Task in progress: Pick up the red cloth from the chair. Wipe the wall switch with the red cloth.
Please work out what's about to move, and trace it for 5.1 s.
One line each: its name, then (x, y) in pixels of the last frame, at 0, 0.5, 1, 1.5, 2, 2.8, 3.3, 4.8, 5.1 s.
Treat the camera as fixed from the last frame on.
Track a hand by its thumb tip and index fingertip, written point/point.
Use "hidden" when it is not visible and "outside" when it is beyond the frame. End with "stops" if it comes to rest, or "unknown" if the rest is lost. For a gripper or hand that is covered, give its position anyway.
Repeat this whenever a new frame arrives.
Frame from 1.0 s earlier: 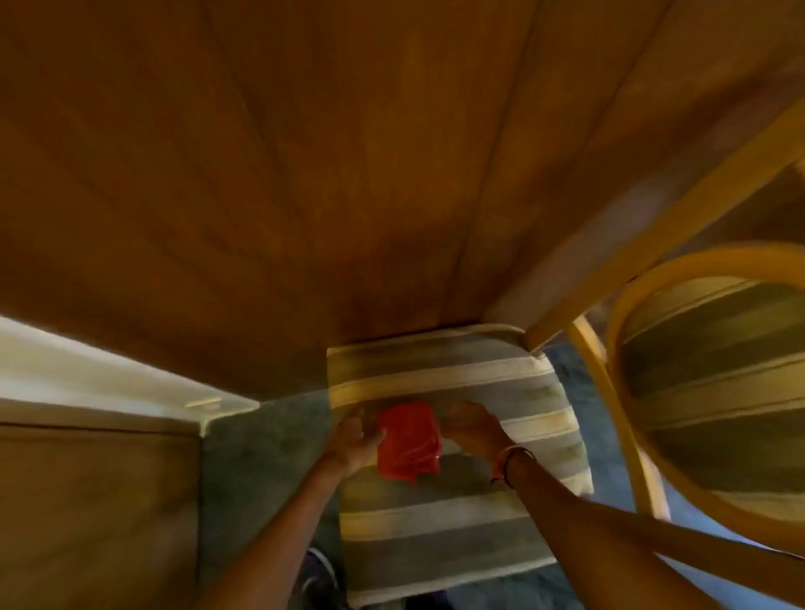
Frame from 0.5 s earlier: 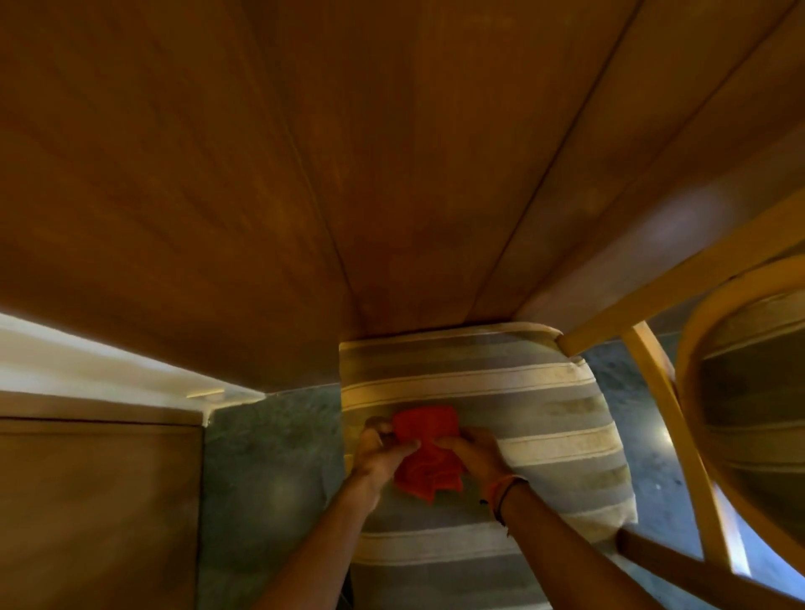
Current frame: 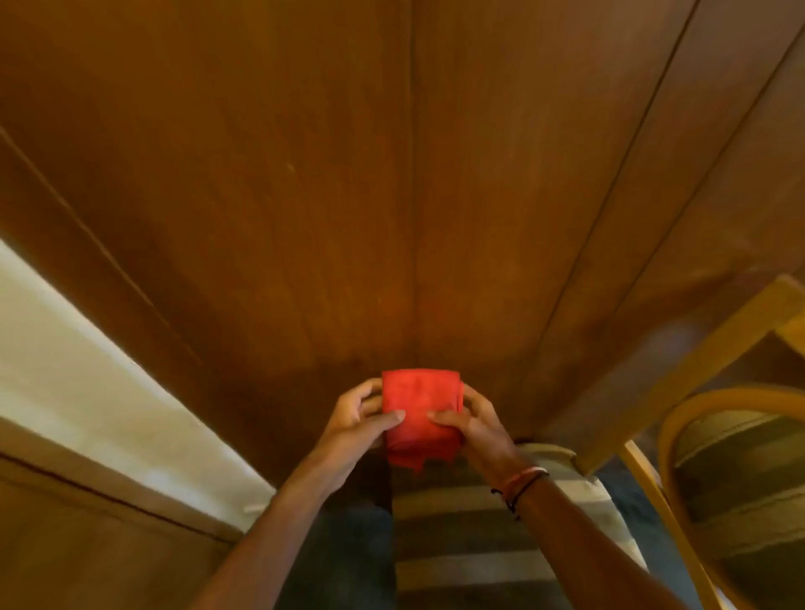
folded red cloth: (423, 415) outside hidden hidden hidden hidden hidden hidden hidden
left hand: (410, 411)/(403, 384) outside unknown
right hand: (429, 421)/(430, 392) (64, 101)/(104, 54) unknown

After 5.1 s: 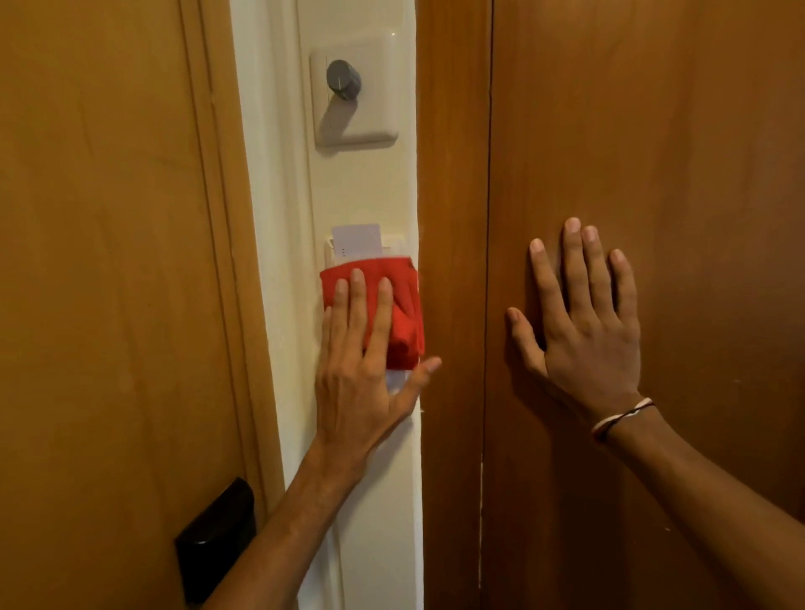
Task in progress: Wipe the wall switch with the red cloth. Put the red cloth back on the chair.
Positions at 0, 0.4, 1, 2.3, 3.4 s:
folded red cloth: (374, 313) (372, 329) (387, 346) (614, 409) outside
left hand: (428, 350)/(370, 283) (423, 369)/(372, 299) (432, 381)/(396, 317) (587, 375)/(568, 337) outside
right hand: (517, 306)/(550, 238) (517, 307)/(550, 239) (517, 309)/(549, 241) (654, 382)/(632, 374) outside

